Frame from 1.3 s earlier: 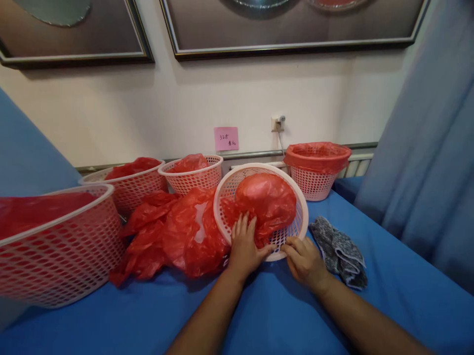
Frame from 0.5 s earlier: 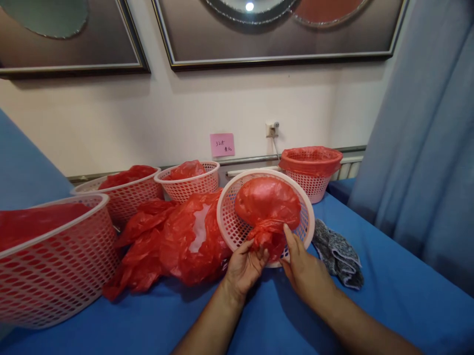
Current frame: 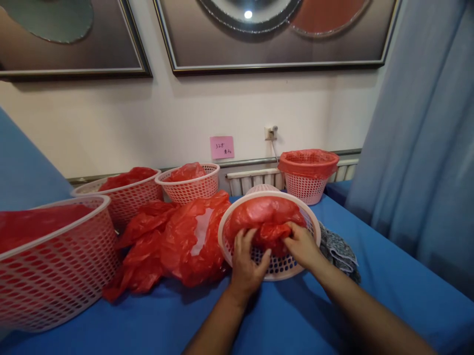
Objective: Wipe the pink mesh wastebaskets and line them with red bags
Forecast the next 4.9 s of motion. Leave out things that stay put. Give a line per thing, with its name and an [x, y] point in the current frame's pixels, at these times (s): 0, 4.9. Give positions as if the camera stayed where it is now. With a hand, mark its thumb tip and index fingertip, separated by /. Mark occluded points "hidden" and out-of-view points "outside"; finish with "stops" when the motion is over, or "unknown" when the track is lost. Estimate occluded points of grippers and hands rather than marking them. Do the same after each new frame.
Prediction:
pink mesh wastebasket: [270, 235] [282, 228]
red plastic bag: [265, 223] [125, 297]
right hand: [283, 238]/[277, 234] [283, 285]/[273, 265]

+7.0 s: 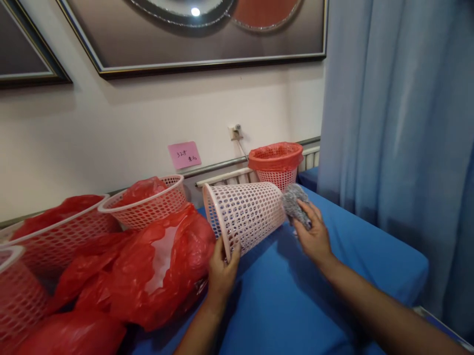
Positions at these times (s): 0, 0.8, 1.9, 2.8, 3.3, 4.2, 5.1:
gray speckled cloth: [296, 205] [246, 214] [281, 196] [253, 228] [279, 201] [250, 237] [287, 198]
left hand: [238, 245]/[234, 233] [242, 253]/[245, 246] [244, 255]/[245, 249] [253, 265]/[252, 256] [246, 259]/[248, 251] unknown
right hand: [295, 222]/[295, 205] [246, 247]/[238, 231] [277, 218]/[272, 203] [259, 269]/[240, 251] [277, 225]/[271, 206] [258, 280]/[238, 266] [286, 213]/[286, 194]

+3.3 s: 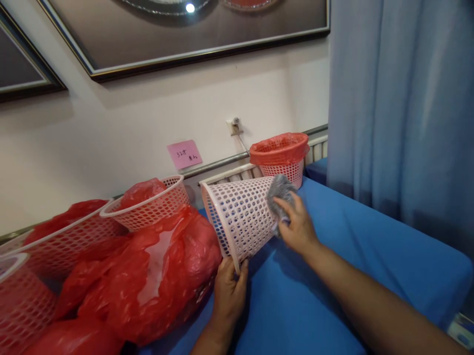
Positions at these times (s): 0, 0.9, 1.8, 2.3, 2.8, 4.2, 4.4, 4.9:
pink mesh wastebasket: [242, 215] hidden [246, 215] [243, 215] hidden [253, 209] [244, 214] [248, 212]
gray speckled cloth: [281, 197] [242, 244] [291, 192] [278, 200] [247, 236] [249, 234] [282, 201] [254, 220]
right hand: [281, 223]/[273, 202] [259, 288]/[234, 274] [291, 210]/[290, 188] [282, 222]/[272, 202] [258, 279]/[239, 259] [261, 276]/[241, 260] [284, 216]/[278, 199] [266, 253]/[252, 234]

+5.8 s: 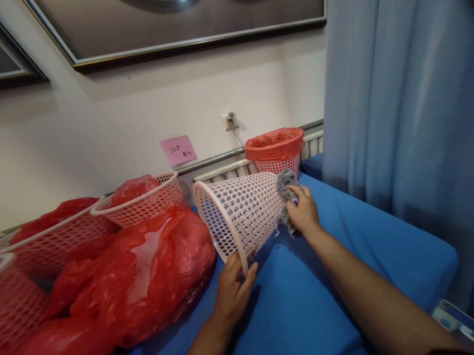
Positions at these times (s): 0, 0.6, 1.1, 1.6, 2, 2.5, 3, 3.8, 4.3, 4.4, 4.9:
gray speckled cloth: [287, 194] [286, 196] [247, 220] [270, 200] [287, 196] [243, 226] [284, 197] [248, 216] [291, 196] [267, 200] [294, 200]
left hand: [255, 264]/[256, 247] [256, 265]/[260, 253] [256, 265]/[255, 246] [259, 267]/[262, 257] [258, 266]/[261, 258] [256, 267]/[256, 257] [257, 267]/[257, 249] [256, 265]/[260, 256] [255, 265]/[256, 247] [257, 266]/[259, 249] [256, 266]/[262, 252]
right hand: [288, 202]/[284, 188] [288, 203]/[284, 189] [264, 255]/[246, 242] [276, 217]/[267, 200] [290, 201]/[286, 189] [260, 265]/[241, 250] [285, 204]/[281, 187] [263, 251]/[247, 230] [292, 198]/[289, 184] [274, 221]/[266, 202] [295, 197]/[292, 184]

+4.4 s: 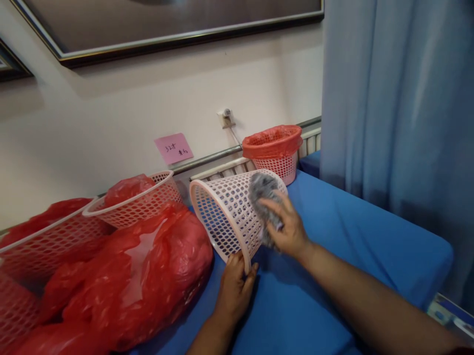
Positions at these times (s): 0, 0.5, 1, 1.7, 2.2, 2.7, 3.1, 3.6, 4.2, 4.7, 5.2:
pink mesh wastebasket: [236, 212] [237, 212] [236, 208] [237, 209] [242, 206] [235, 211] [236, 209] [247, 204] [240, 208] [235, 211] [238, 212]
gray speckled cloth: [264, 199] [292, 198] [253, 208] [279, 194] [245, 219] [269, 197] [287, 196] [239, 227] [244, 214] [269, 192] [265, 196]
left hand: [255, 265]/[257, 248] [255, 266]/[261, 251] [247, 257]/[249, 241] [250, 267]/[259, 254] [251, 263]/[249, 244] [254, 265]/[257, 254] [249, 264]/[255, 257] [245, 258]/[246, 244] [253, 266]/[256, 255] [247, 271]/[256, 265] [239, 257]/[242, 249]
right hand: [272, 220]/[264, 201] [293, 195]/[290, 182] [268, 230]/[255, 213] [284, 203]/[279, 187] [262, 255]/[245, 245] [275, 215]/[266, 197] [286, 201]/[283, 187] [259, 256]/[245, 246] [261, 244]/[250, 217] [273, 213]/[269, 189] [272, 216]/[264, 201]

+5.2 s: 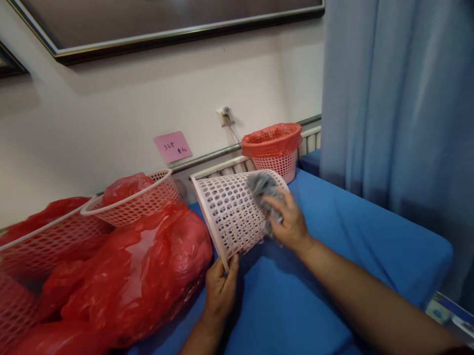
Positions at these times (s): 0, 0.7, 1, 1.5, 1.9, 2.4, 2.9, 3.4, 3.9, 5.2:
gray speckled cloth: [264, 195] [281, 194] [240, 218] [281, 194] [240, 222] [290, 196] [233, 234] [271, 197] [245, 211] [230, 234]
left hand: [237, 256]/[241, 248] [247, 260]/[252, 245] [247, 261]/[252, 252] [244, 265]/[246, 251] [248, 267]/[248, 264] [248, 266]/[251, 255] [237, 258]/[239, 250] [250, 266]/[253, 252] [233, 263]/[237, 252] unknown
right hand: [271, 215]/[263, 199] [282, 201]/[278, 186] [259, 241]/[244, 226] [283, 202]/[278, 187] [255, 257]/[239, 241] [290, 195]/[288, 183] [252, 262]/[236, 249] [274, 211]/[269, 195] [264, 235]/[253, 221] [247, 271]/[230, 258]

